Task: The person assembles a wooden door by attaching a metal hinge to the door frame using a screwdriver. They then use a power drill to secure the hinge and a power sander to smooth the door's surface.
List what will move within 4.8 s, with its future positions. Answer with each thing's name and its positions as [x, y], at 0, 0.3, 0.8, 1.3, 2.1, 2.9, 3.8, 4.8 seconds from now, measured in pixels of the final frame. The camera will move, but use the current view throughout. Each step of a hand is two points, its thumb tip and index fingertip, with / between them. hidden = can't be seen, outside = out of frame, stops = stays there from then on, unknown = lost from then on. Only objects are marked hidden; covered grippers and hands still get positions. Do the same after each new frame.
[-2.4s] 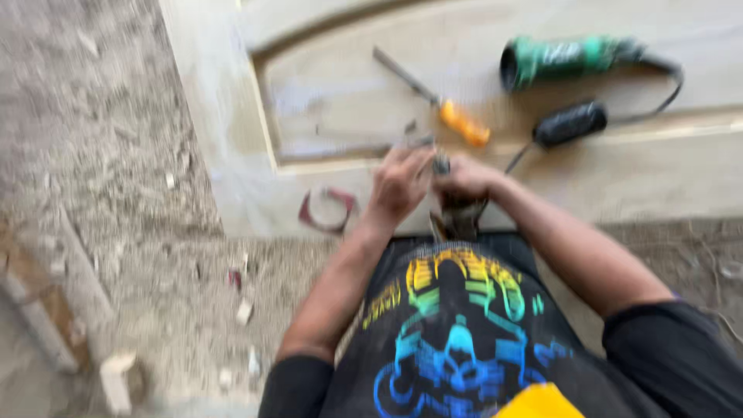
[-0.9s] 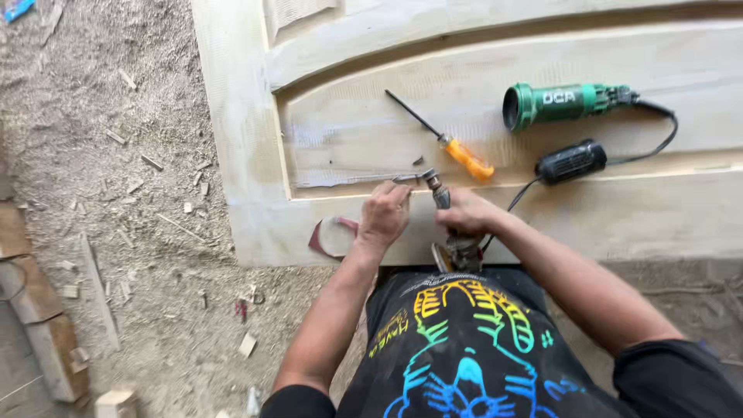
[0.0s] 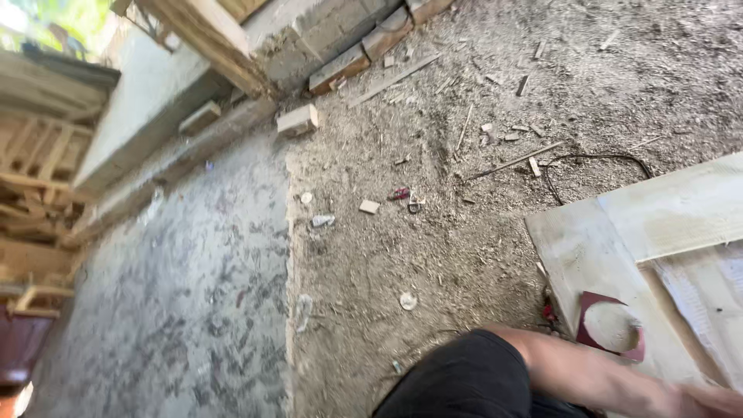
left hand: [731, 376]/outside [718, 326]/[732, 324] [724, 371]/[736, 373] [712, 378]/[727, 381] [726, 393]/outside [723, 388]/[738, 390] [742, 395]/outside [735, 389]/outside
right hand: [631, 342]/[641, 344] [673, 398]/[670, 397] [680, 389]/[683, 406] [684, 405]/outside [686, 405]/[690, 412] [681, 402]/[693, 412] [700, 406]/[694, 407] [684, 398]/[678, 407]

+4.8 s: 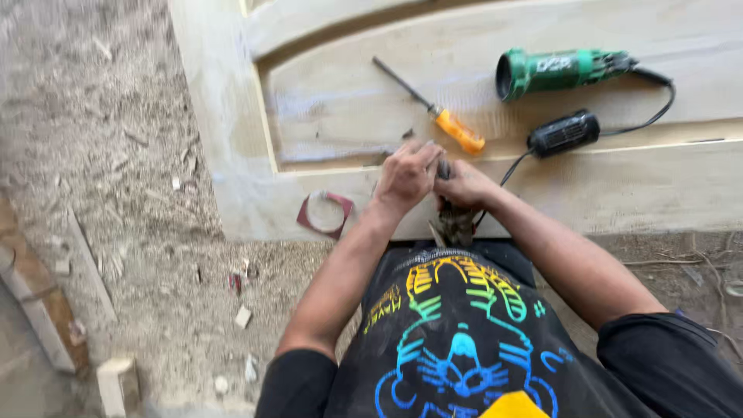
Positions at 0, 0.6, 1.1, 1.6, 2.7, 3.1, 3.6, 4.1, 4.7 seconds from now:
metal grinder rotor with gear head and disc: [450, 201] [453, 204] [450, 207] [454, 200] [459, 199] [456, 212] [455, 231] [433, 242] [441, 254]
small strip of sandpaper: hidden hidden [406, 173] [441, 162] [433, 158] [410, 172] [381, 191] [397, 204] [420, 223]
left hand: [427, 166]/[432, 159] [427, 172]/[430, 164] [422, 168]/[423, 164] [426, 179]/[427, 173] [428, 175]/[434, 167] [429, 167]/[431, 165] [381, 198]/[380, 192] [436, 246]/[427, 225] [418, 238]/[422, 231]
right hand: [432, 192]/[438, 199] [437, 199]/[442, 204] [441, 200]/[441, 196] [444, 201]/[441, 201] [442, 196]/[444, 191] [439, 197]/[438, 191] [434, 229]/[444, 220] [434, 253]/[435, 231] [428, 253]/[434, 238]

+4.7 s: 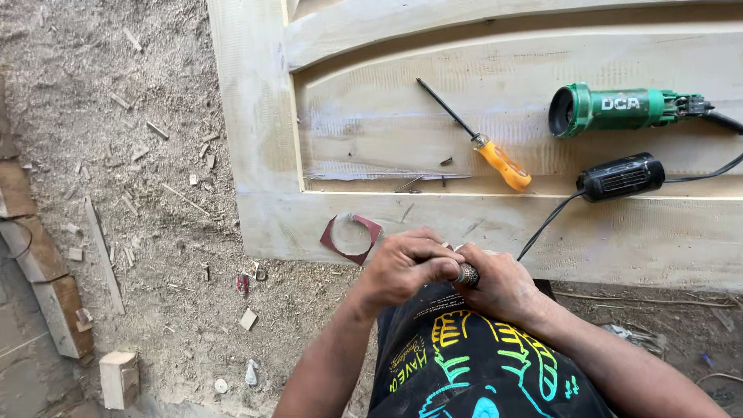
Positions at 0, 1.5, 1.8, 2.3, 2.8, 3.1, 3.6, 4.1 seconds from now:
metal grinder rotor with gear head and disc: [468, 279] [480, 244] [483, 231] [480, 238] [480, 237] [477, 231] [481, 218] [480, 229]
small strip of sandpaper: [455, 250] [467, 200] [455, 202] [437, 204] [449, 196] [442, 196] [444, 193] [447, 191]
left hand: [452, 266]/[456, 258] [458, 195]/[466, 185] [465, 199]/[474, 188] [440, 203]/[442, 195] [451, 191]/[454, 187] [454, 191]/[454, 186] [461, 198]/[466, 188] [454, 194]/[457, 187]
right hand: [454, 277]/[461, 261] [463, 215]/[468, 211] [461, 218]/[460, 214] [452, 225]/[471, 210] [457, 215]/[466, 205] [459, 212]/[465, 212] [465, 216]/[462, 213] [461, 217]/[470, 225]

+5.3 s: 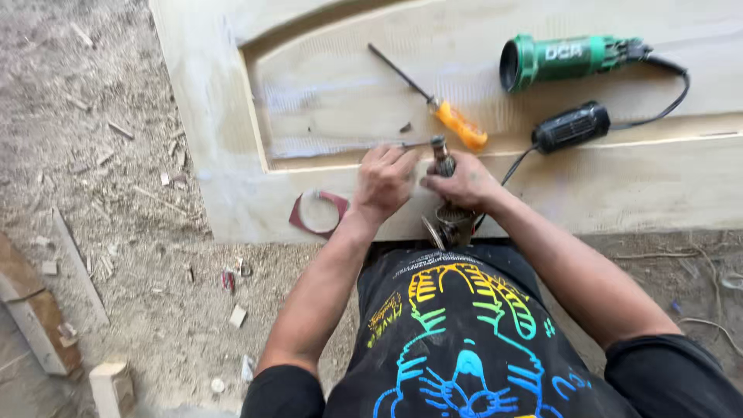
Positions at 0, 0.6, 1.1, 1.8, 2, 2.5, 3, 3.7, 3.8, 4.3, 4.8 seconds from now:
metal grinder rotor with gear head and disc: [450, 194] [450, 187] [442, 182] [444, 203] [440, 195] [436, 224] [430, 190] [448, 185] [446, 180] [457, 189] [462, 189]
small strip of sandpaper: hidden [436, 140] [425, 150] [409, 163] [422, 152] hidden hidden [408, 165] [406, 160] hidden hidden
left hand: [417, 158]/[422, 148] [417, 160]/[417, 154] [413, 152]/[414, 150] [416, 161]/[417, 154] [410, 166]/[411, 157] [397, 118]/[400, 106] [385, 177]/[385, 162] [409, 168]/[407, 161] [410, 170]/[408, 163] [415, 172]/[414, 168] [417, 184]/[419, 171]
right hand: [426, 176]/[435, 165] [426, 177]/[437, 170] [426, 168]/[443, 156] [423, 179]/[434, 166] [420, 174]/[431, 161] [434, 170]/[443, 154] [432, 184]/[434, 167] [435, 170]/[444, 166] [435, 168]/[443, 163] [445, 169]/[453, 156] [443, 170]/[453, 164]

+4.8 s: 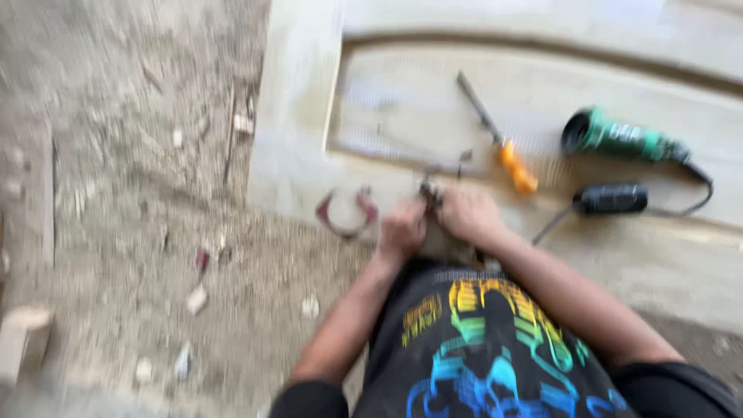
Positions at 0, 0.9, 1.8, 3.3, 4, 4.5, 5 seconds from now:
metal grinder rotor with gear head and disc: [453, 221] [454, 217] [450, 212] [448, 221] [448, 215] [449, 216] [442, 201]
left hand: [424, 202]/[429, 193] [420, 201]/[425, 188] [416, 196]/[419, 187] [413, 205]/[420, 190] [413, 201]/[420, 186] [414, 195]/[418, 182] [410, 192]/[412, 185]
right hand: [444, 200]/[452, 199] [435, 206]/[446, 196] [438, 203]/[444, 194] [437, 205]/[440, 194] [434, 200]/[440, 197] [432, 197]/[439, 190] [432, 196]/[435, 188]

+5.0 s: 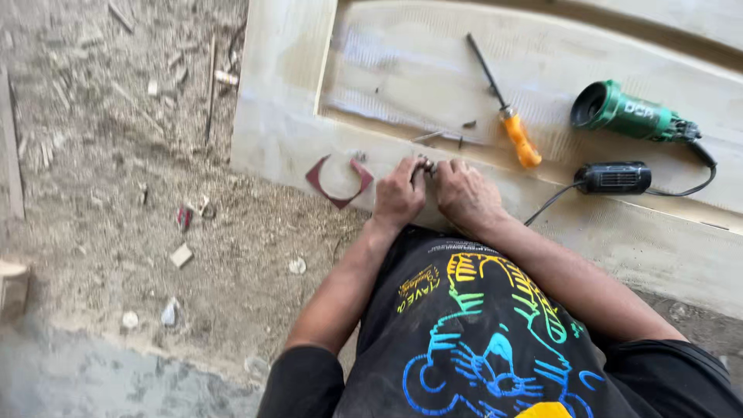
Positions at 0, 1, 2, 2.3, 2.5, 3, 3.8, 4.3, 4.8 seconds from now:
metal grinder rotor with gear head and disc: [450, 195] [447, 218] [448, 214] [447, 214] [448, 218] [451, 217] [458, 219] [473, 212] [508, 210]
small strip of sandpaper: hidden hidden [419, 186] [416, 186] [413, 200] [416, 191] [410, 200] [446, 184] [514, 168]
left hand: [418, 181]/[421, 174] [415, 203]/[419, 191] [417, 193]/[421, 184] [417, 192]/[420, 184] [416, 196]/[420, 188] [416, 191]/[421, 185] [411, 196]/[412, 194] [435, 198]/[442, 189] [485, 182]/[503, 170]
right hand: [441, 189]/[445, 181] [434, 202]/[443, 177] [432, 197]/[441, 192] [434, 199]/[442, 195] [436, 198]/[444, 186] [434, 201]/[447, 193] [440, 188]/[449, 183] [468, 183]/[456, 182] [504, 176]/[485, 179]

